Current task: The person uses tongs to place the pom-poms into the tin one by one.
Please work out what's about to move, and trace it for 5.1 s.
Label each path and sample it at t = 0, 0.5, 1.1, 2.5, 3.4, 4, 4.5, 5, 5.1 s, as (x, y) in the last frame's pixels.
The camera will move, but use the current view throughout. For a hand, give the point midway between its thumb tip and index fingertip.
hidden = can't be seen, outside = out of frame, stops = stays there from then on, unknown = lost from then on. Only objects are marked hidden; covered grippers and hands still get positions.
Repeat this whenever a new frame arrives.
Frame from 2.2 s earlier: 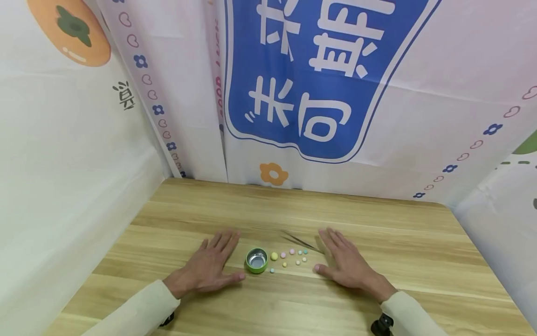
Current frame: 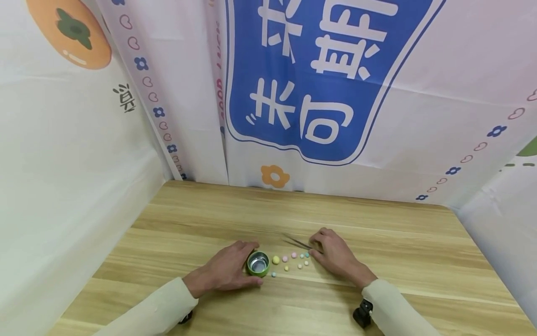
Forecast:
metal tweezers: (302, 244) (301, 240) (300, 240) (301, 239) (297, 251) (293, 255) stops
right hand: (302, 246) (297, 243) (294, 243) (298, 243) (294, 252) stops

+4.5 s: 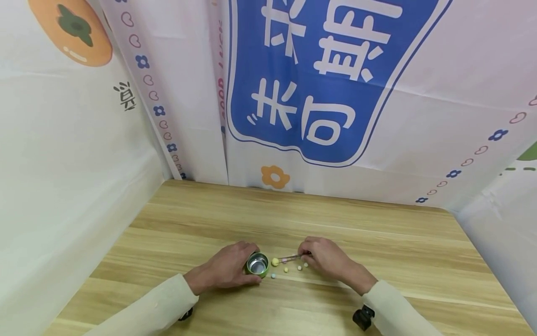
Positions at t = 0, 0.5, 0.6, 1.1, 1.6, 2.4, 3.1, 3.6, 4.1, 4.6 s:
large yellow pom-pom: (275, 262) (274, 260) (274, 259) (270, 255) (266, 259) (263, 265) stops

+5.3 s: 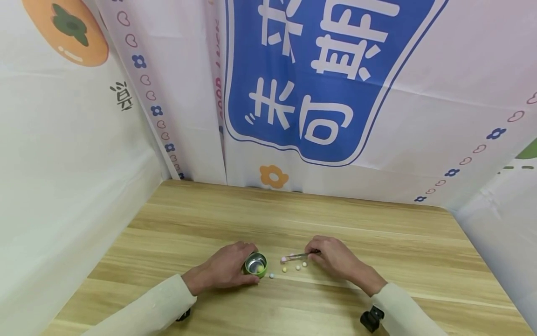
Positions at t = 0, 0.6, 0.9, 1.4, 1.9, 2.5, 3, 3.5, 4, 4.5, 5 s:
metal tweezers: (300, 255) (294, 254) (290, 254) (285, 256) (282, 256) (281, 258) (283, 259) (287, 261) (289, 267) stops
pink pom-pom: (284, 259) (276, 257) (272, 258) (267, 260) (264, 261) (259, 265) stops
right hand: (300, 255) (292, 254) (289, 254) (284, 256) (280, 256) (280, 257) (282, 258) (285, 260) (287, 264) stops

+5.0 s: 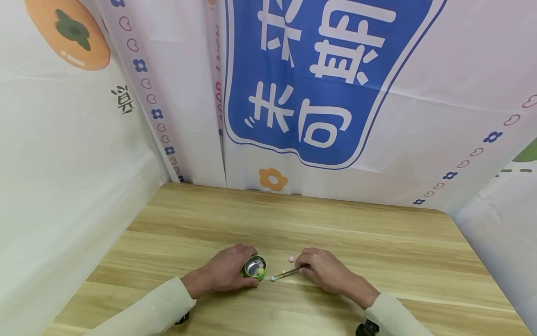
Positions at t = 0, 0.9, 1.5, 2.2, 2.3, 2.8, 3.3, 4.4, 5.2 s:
metal tweezers: (290, 272) (286, 263) (283, 263) (288, 263) (290, 263) (296, 264) (299, 265) stops
small teal pom-pom: (273, 278) (268, 268) (264, 269) stops

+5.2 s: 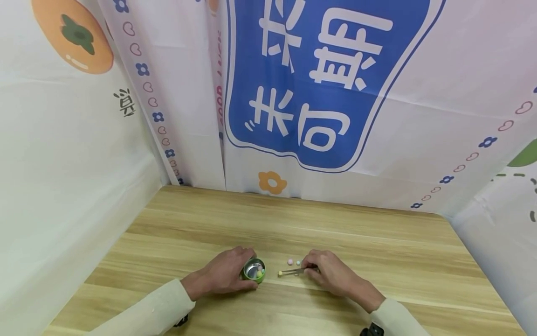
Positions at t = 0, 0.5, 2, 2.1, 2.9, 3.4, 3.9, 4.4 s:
metal tweezers: (297, 271) (293, 267) (281, 266) (281, 265) (283, 266) (291, 263) (298, 263) (303, 262)
small yellow pom-pom: (280, 273) (275, 270) (263, 268) (262, 268) (253, 274) stops
right hand: (295, 270) (290, 267) (278, 264) (278, 264) (281, 265) (289, 264) (295, 264) (300, 263)

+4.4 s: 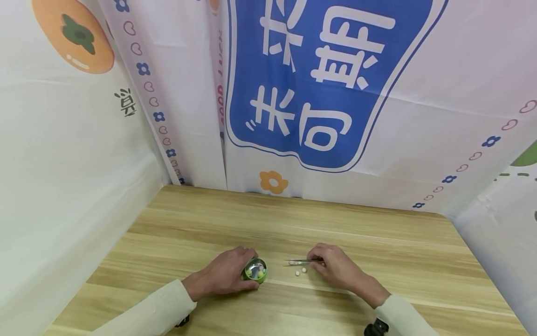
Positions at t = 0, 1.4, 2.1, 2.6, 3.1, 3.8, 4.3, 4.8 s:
metal tweezers: (305, 262) (307, 263) (303, 264) (296, 264) (288, 263) (282, 266) (283, 266) (291, 264)
pink pom-pom: (291, 262) (291, 264) (285, 265) (277, 265) (270, 264) (263, 268) (255, 269) (255, 269)
right hand: (301, 263) (306, 263) (301, 264) (294, 265) (287, 263) (280, 265) (281, 265) (291, 265)

